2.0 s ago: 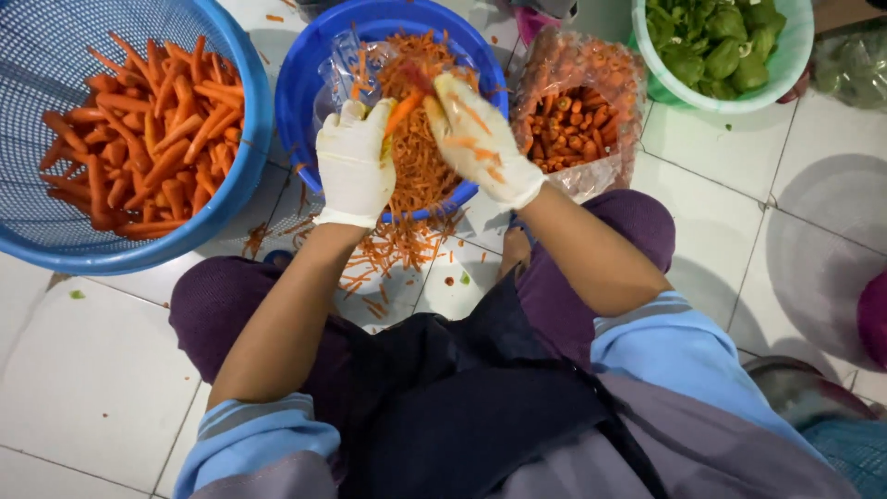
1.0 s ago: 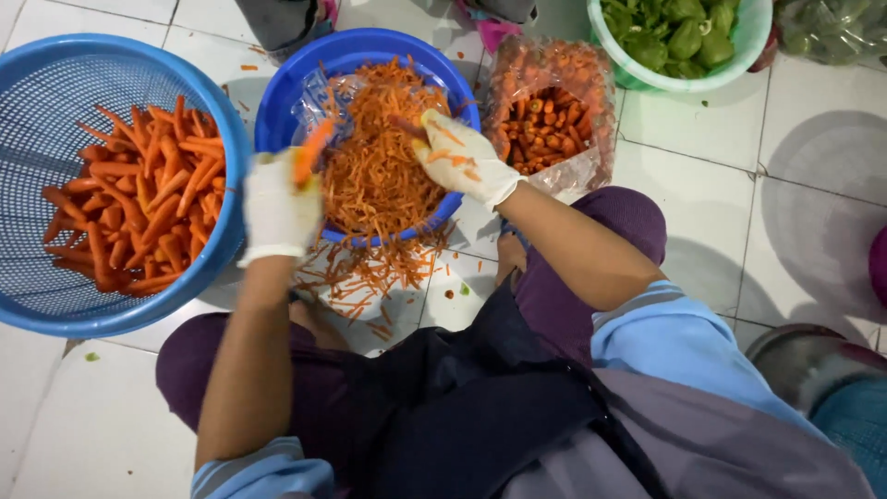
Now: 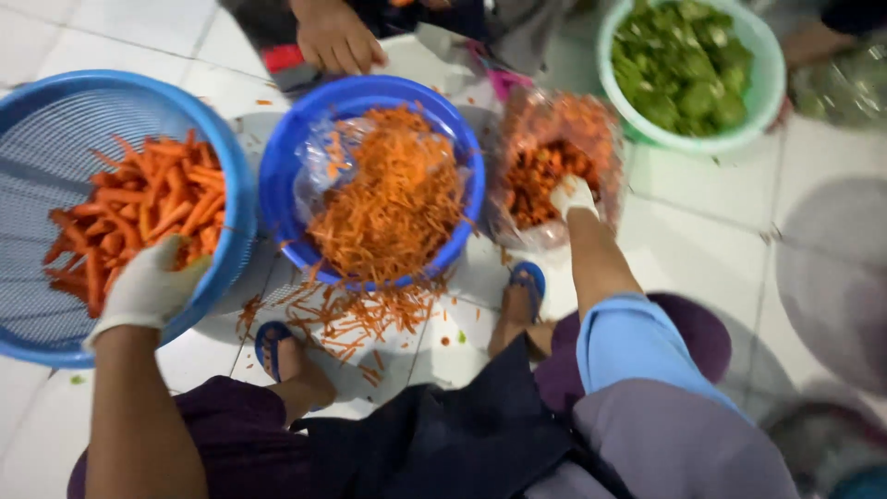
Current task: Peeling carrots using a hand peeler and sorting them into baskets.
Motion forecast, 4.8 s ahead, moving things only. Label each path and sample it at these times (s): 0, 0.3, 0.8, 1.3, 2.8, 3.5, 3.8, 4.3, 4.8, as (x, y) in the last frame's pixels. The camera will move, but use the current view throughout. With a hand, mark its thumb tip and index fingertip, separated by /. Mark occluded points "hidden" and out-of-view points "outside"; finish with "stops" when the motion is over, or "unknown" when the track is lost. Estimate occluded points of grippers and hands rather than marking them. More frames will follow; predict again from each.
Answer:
red hand peeler: hidden hidden (537, 176) hidden (469, 179) (428, 144) (376, 188) (373, 182) (372, 172)
long carrot: hidden hidden hidden hidden (401, 168) (384, 162) (360, 203) (362, 205) (363, 192)
left hand: (217, 261)/(181, 238) (261, 266)/(241, 247) (272, 275)/(255, 248) (297, 255)/(286, 237) (372, 198)/(362, 175) (376, 197)/(381, 173) (364, 215)/(369, 216) (363, 217)/(366, 202) (364, 192)/(377, 196)
right hand: (550, 187)/(559, 180) (556, 202)/(561, 206) (542, 196)/(547, 192) (573, 182)/(582, 187) (442, 159)/(441, 145) (413, 168)/(407, 123) (398, 194)/(372, 176) (384, 207)/(383, 185) (385, 186)/(385, 172)

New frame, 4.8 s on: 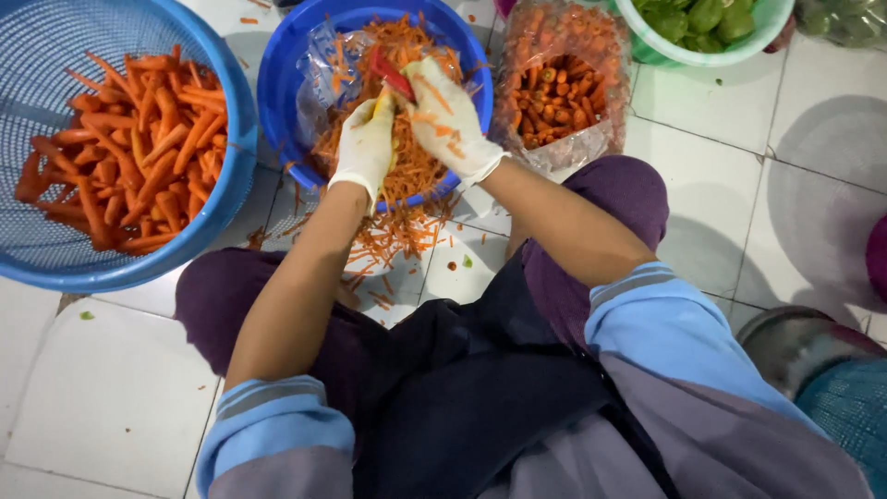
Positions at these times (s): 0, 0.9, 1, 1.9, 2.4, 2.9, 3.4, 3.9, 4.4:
red hand peeler: (392, 75) (433, 38) (434, 36) (419, 115) (377, 70) (375, 85) (366, 95) (374, 88) (360, 122)
long carrot: (383, 97) (381, 92) (375, 74) (315, 66) (308, 87) (342, 69) (346, 69) stops
left hand: (384, 96)/(396, 104) (372, 87)/(370, 70) (345, 77)/(340, 63) (279, 19)/(312, 14) (291, 41)/(307, 31) (317, 27)/(337, 25) (324, 30)/(345, 35) (328, 36)/(353, 38) (330, 47)/(348, 39)
right hand: (405, 92)/(406, 74) (407, 72)/(409, 55) (402, 73)/(405, 54) (412, 79)/(398, 53) (400, 109)/(392, 69) (398, 120)/(404, 102) (393, 116)/(398, 102) (400, 109)/(406, 100) (392, 127)/(400, 122)

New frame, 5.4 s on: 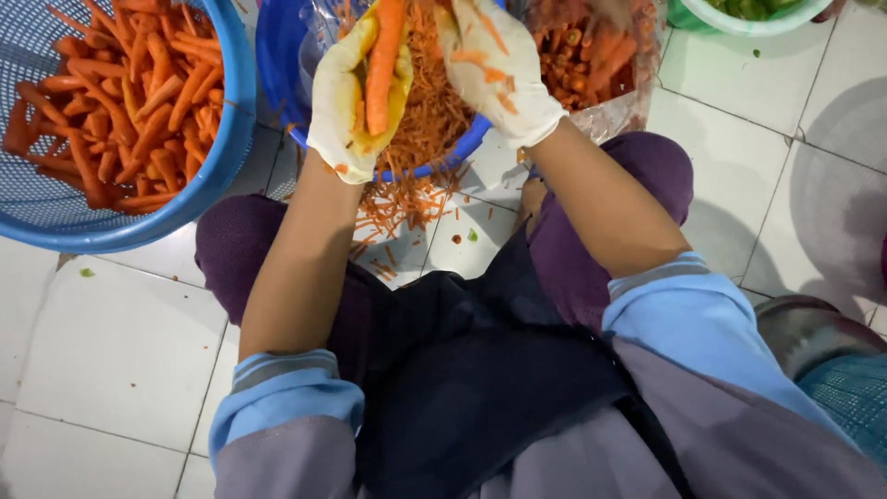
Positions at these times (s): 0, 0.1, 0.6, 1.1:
red hand peeler: (424, 20) (429, 10) (376, 110) (380, 93)
right hand: (436, 21)/outside (429, 37)/(434, 9) (406, 124)/(410, 105) (412, 94)/(420, 82)

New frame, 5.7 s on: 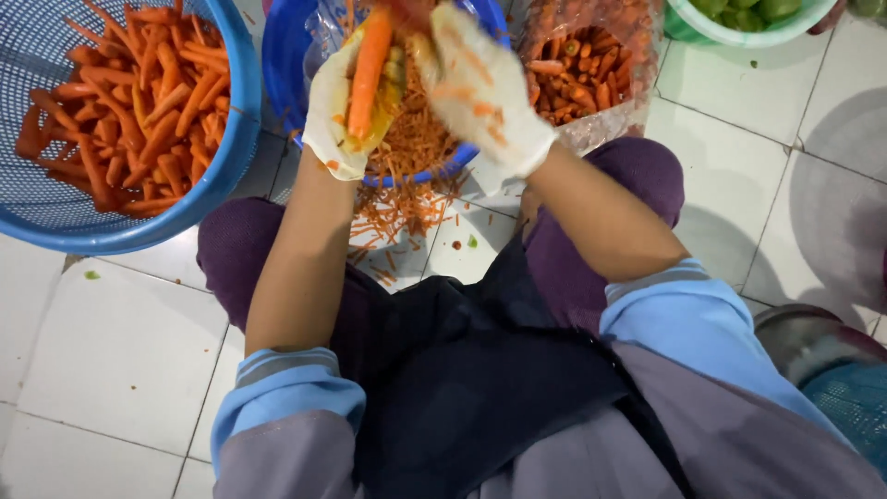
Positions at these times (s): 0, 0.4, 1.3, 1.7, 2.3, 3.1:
red hand peeler: (409, 17) (394, 29) (403, 33) (388, 42) (380, 61) (437, 25)
long carrot: (369, 75) (371, 84) (384, 75) (369, 67) (368, 82) (368, 94)
left hand: (359, 35)/(380, 26) (358, 49)/(379, 34) (391, 91)/(377, 51) (374, 95)/(369, 57) (381, 96)/(378, 48) (358, 84)/(367, 55)
right hand: (421, 41)/(436, 17) (416, 63)/(421, 36) (429, 62)/(434, 44) (415, 69)/(423, 46) (405, 91)/(416, 65) (439, 48)/(440, 23)

